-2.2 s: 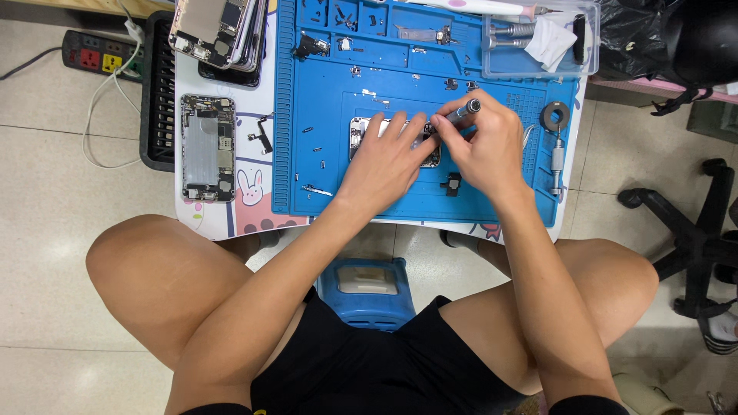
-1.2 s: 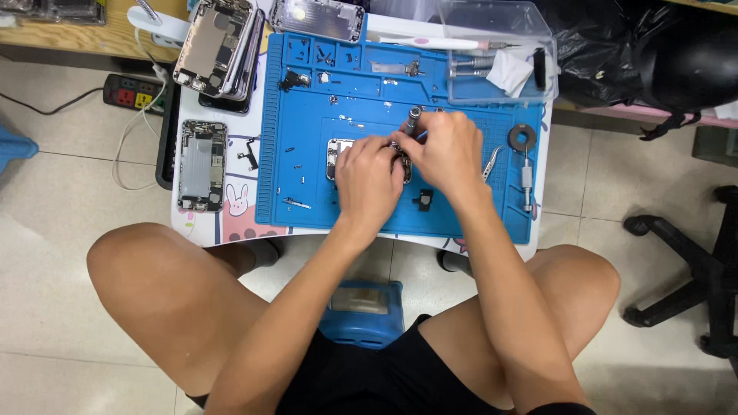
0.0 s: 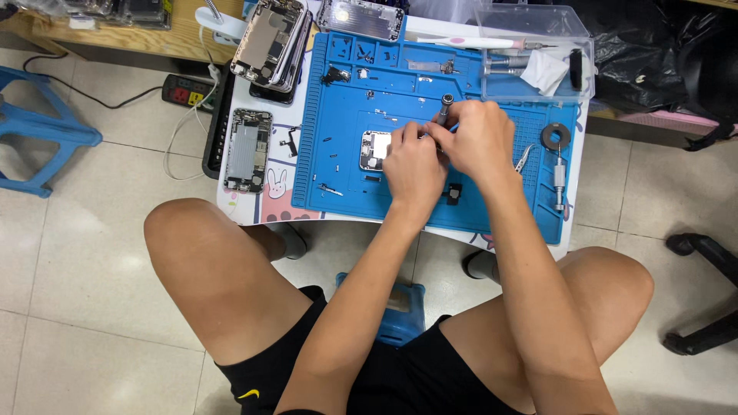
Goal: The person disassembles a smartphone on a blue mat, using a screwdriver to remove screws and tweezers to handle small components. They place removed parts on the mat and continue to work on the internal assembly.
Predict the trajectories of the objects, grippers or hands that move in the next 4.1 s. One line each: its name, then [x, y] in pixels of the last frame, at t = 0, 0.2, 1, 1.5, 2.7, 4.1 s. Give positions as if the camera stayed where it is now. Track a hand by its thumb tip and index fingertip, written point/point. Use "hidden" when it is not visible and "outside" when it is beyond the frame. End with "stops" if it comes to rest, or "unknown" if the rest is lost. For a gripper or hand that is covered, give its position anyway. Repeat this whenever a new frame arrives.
light blue precision screwdriver: [443, 112] [446, 121] [448, 122] [450, 122] [453, 123] [456, 121]
left hand: [435, 150]/[432, 149] [436, 146]/[430, 148] [422, 175]/[425, 149] [432, 173]/[432, 151] [437, 175]/[438, 147] [431, 147]/[446, 147]
right hand: [435, 127]/[440, 128] [428, 130]/[437, 132] [445, 114]/[448, 113] [444, 111]/[438, 108] [445, 112]/[447, 106] [443, 113]/[446, 104]

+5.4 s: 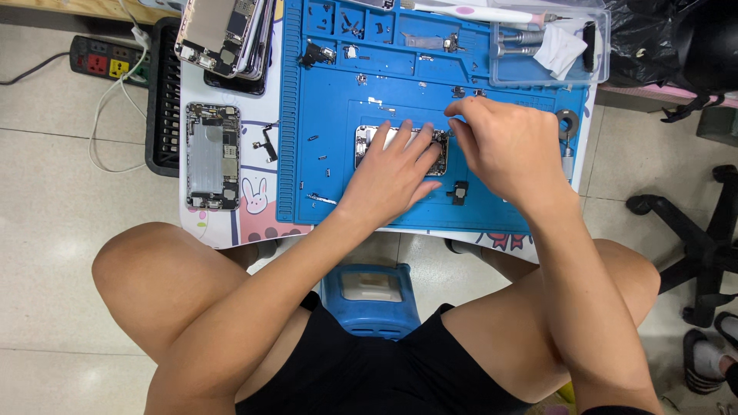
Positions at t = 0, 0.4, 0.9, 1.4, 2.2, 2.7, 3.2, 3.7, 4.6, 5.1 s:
light blue precision screwdriver: hidden hidden hidden [481, 128] [571, 166] [567, 167] [563, 168] stops
curved metal tweezers: [529, 189] [529, 189] [529, 189] [529, 189] [529, 189] [545, 157] [523, 151] [487, 162] stops
right hand: [457, 117]/[454, 113] [458, 117]/[457, 112] [452, 116]/[453, 112] [465, 118]/[464, 113] [563, 170]/[571, 152] [523, 154]/[536, 159] [530, 152]/[513, 147] [469, 154]/[467, 154] [467, 152]/[461, 148] [466, 152]/[460, 147]

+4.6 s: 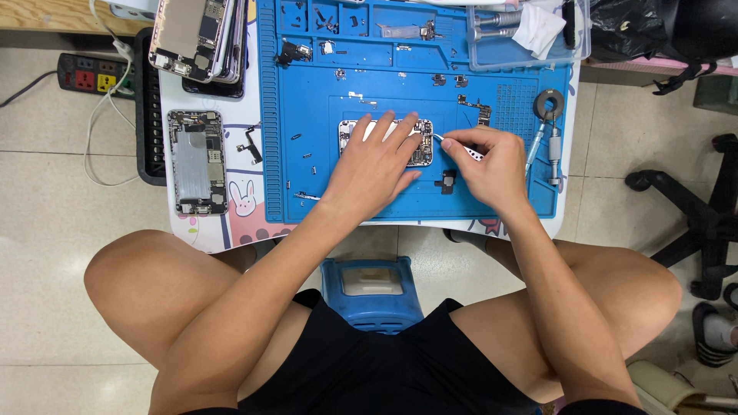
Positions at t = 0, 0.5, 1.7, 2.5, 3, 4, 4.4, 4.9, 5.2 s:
light blue precision screwdriver: [535, 146] [535, 146] [535, 146] [535, 146] [535, 146] [538, 146] [539, 146] [543, 146] [564, 151]
curved metal tweezers: [465, 149] [464, 149] [462, 147] hidden hidden [517, 148] [515, 164] stops
left hand: [420, 172]/[417, 140] [418, 171]/[418, 138] [417, 173]/[418, 137] [417, 172]/[420, 132] [417, 169]/[422, 133] [421, 171]/[427, 129] [373, 94]/[365, 81] [314, 96]/[329, 96] [327, 97]/[335, 99]
right hand: [449, 140]/[443, 136] [448, 140]/[442, 135] [447, 141]/[442, 138] [441, 142]/[438, 144] [438, 147]/[435, 146] [515, 155]/[521, 146] [532, 142]/[545, 143] [536, 151]/[548, 134] [562, 154]/[565, 141]

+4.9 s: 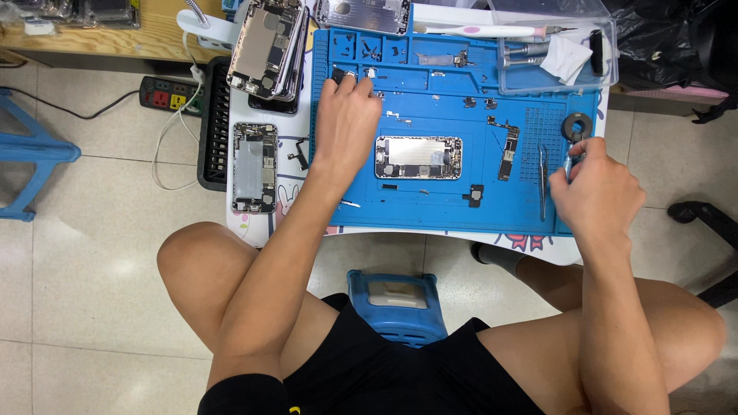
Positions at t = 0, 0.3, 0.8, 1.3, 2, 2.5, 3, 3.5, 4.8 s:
light blue precision screwdriver: [568, 165] [587, 168] [602, 123] [535, 137] [512, 142] [514, 141] [512, 141] [521, 141] [504, 135]
left hand: [355, 115]/[368, 115] [367, 116]/[374, 118] [366, 117]/[375, 108] [424, 136]/[434, 139] [438, 146]/[449, 146] [439, 146]/[451, 145] [441, 149]/[451, 144] [438, 145]/[450, 145] [440, 175]/[443, 149]
right hand: [563, 171]/[575, 155] [588, 173]/[591, 161] [616, 116]/[604, 122] [500, 124]/[503, 129] [488, 139]/[488, 141] [488, 139]/[486, 141] [489, 136]/[487, 140] [490, 138]/[487, 142] [488, 128]/[485, 139]

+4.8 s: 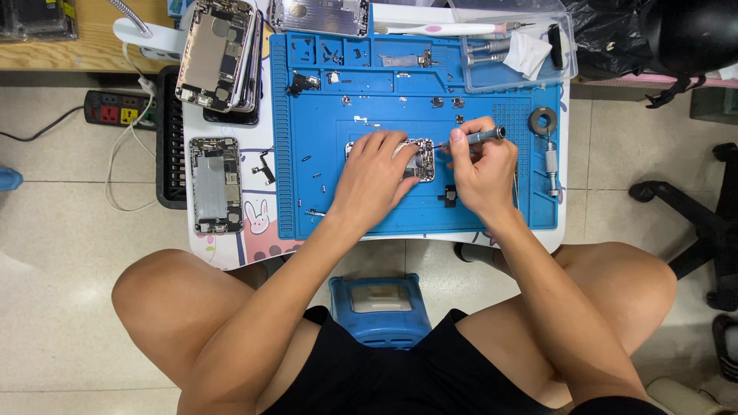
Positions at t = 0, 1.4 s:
light blue precision screwdriver: [475, 137] [450, 144]
right hand: [458, 129]/[456, 140] [430, 142]/[432, 145]

